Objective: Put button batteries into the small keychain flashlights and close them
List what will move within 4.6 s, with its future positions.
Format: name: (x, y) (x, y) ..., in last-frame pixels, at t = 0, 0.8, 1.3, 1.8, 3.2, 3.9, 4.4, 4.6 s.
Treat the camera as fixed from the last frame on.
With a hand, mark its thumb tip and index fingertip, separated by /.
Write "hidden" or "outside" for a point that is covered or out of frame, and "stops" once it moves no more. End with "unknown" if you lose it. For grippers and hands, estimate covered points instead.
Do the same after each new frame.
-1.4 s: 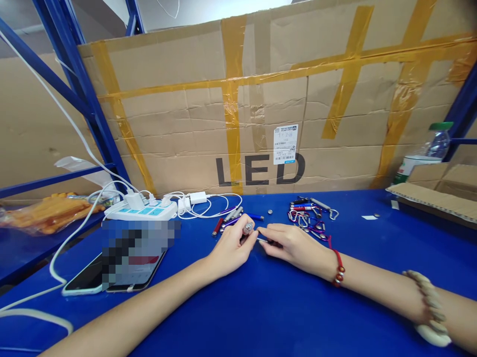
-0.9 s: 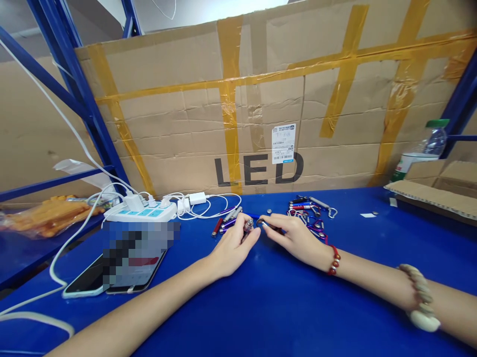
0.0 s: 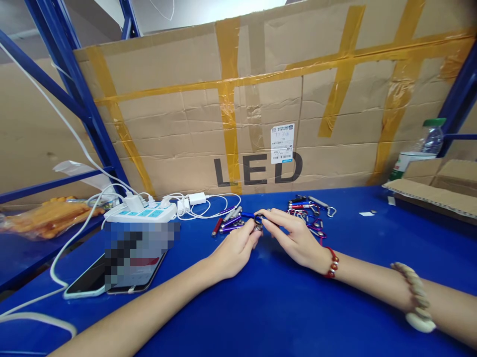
black keychain flashlight: (264, 221) (263, 220) (262, 221) (265, 223) (317, 200) (320, 203) stops
left hand: (260, 232)/(258, 240) (257, 227)/(255, 237) (257, 225)/(256, 236) (260, 229)/(263, 231) (243, 223)/(248, 216) (236, 223)/(238, 223) (233, 223)/(236, 223) (230, 219)/(224, 209)
right hand: (266, 221)/(253, 217) (264, 223)/(252, 217) (265, 224)/(253, 216) (263, 226)/(254, 216) (327, 195)/(325, 198) (274, 213)/(272, 210) (269, 228)/(262, 222) (268, 226)/(262, 222)

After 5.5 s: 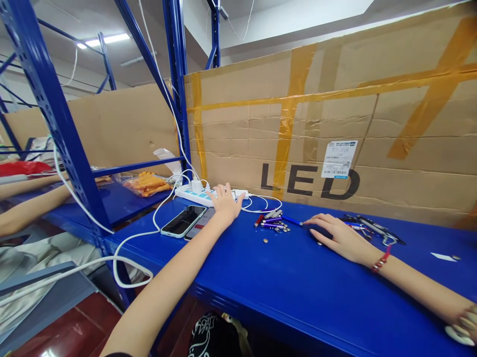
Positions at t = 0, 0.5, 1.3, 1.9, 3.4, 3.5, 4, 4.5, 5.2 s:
blue keychain flashlight: (293, 221) (293, 221) (293, 221) (293, 221) (293, 221) (293, 221) (299, 224) (299, 224) (280, 204)
left hand: (242, 192)/(226, 183) (297, 228)/(292, 216) (297, 232)/(291, 224) (291, 228)/(288, 226) (291, 228)/(296, 230) (293, 232)/(298, 232) (297, 218)/(297, 233) (307, 228)/(303, 235) (286, 207)/(282, 218)
right hand: (311, 232)/(303, 226) (310, 232)/(302, 226) (309, 232)/(302, 227) (311, 230)/(303, 228) (311, 229)/(307, 230) (312, 227)/(305, 226) (313, 234)/(306, 231) (313, 236)/(309, 237) (314, 229)/(309, 228)

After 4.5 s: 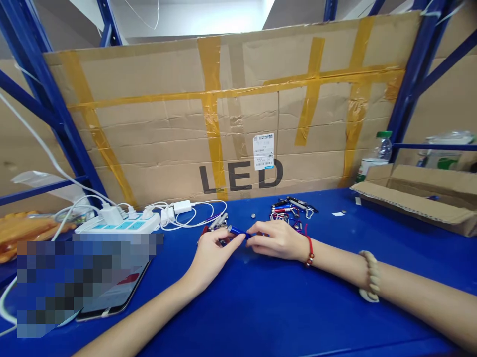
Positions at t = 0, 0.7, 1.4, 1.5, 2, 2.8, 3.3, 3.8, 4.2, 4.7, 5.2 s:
blue keychain flashlight: (238, 232) (216, 216) (217, 218) (216, 219) (215, 220) (212, 222) (229, 227) (254, 232) (253, 224) stops
left hand: (244, 236)/(244, 243) (221, 218)/(220, 232) (219, 215)/(223, 231) (218, 214)/(224, 231) (222, 217)/(226, 236) (219, 219)/(222, 226) (234, 227)/(233, 232) (257, 231)/(252, 237) (256, 227)/(256, 228) stops
right hand: (252, 243)/(249, 243) (254, 230)/(250, 230) (253, 229)/(255, 216) (253, 229)/(254, 219) (252, 230)/(249, 229) (232, 220)/(227, 216) (232, 226)/(234, 227) (260, 211)/(257, 216) (260, 214)/(259, 220) (260, 214)/(260, 222) (260, 214)/(260, 218)

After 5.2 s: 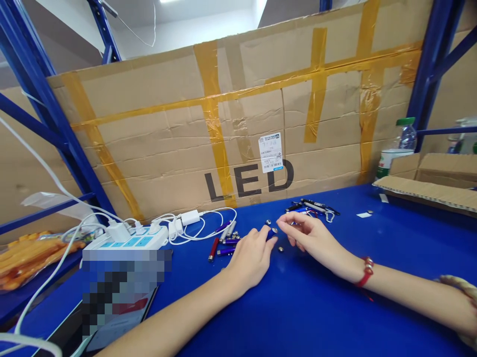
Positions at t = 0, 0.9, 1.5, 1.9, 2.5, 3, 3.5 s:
silver button battery: (281, 249) (281, 249) (277, 250) (271, 242) (273, 242) hidden hidden
left hand: (275, 237)/(273, 237) (267, 233)/(262, 236) (267, 242)/(268, 246) (267, 242)/(268, 245) (273, 254)/(273, 252) (271, 246)/(271, 243) (270, 245)/(270, 236)
right hand: (277, 224)/(276, 228) (277, 255)/(270, 239) (278, 253)/(275, 251) (275, 242)/(272, 243) (275, 243)/(283, 248) (278, 230)/(283, 232) (282, 238)/(284, 229)

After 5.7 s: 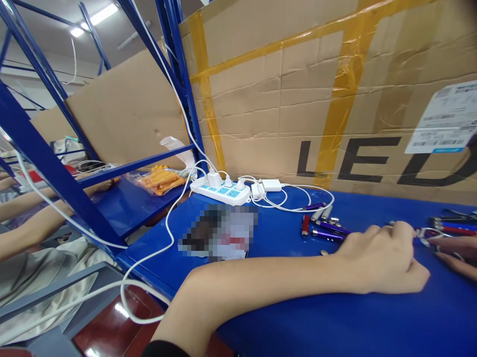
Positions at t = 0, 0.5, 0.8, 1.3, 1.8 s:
blue keychain flashlight: (393, 229) (392, 228) (392, 227) (413, 236) (418, 255)
flashlight end cap with carabiner: hidden hidden hidden (440, 239) (449, 235)
left hand: (421, 263)/(411, 239) (420, 265)/(410, 245) (419, 264)/(410, 244) (419, 255)/(415, 241) (422, 254)/(422, 256)

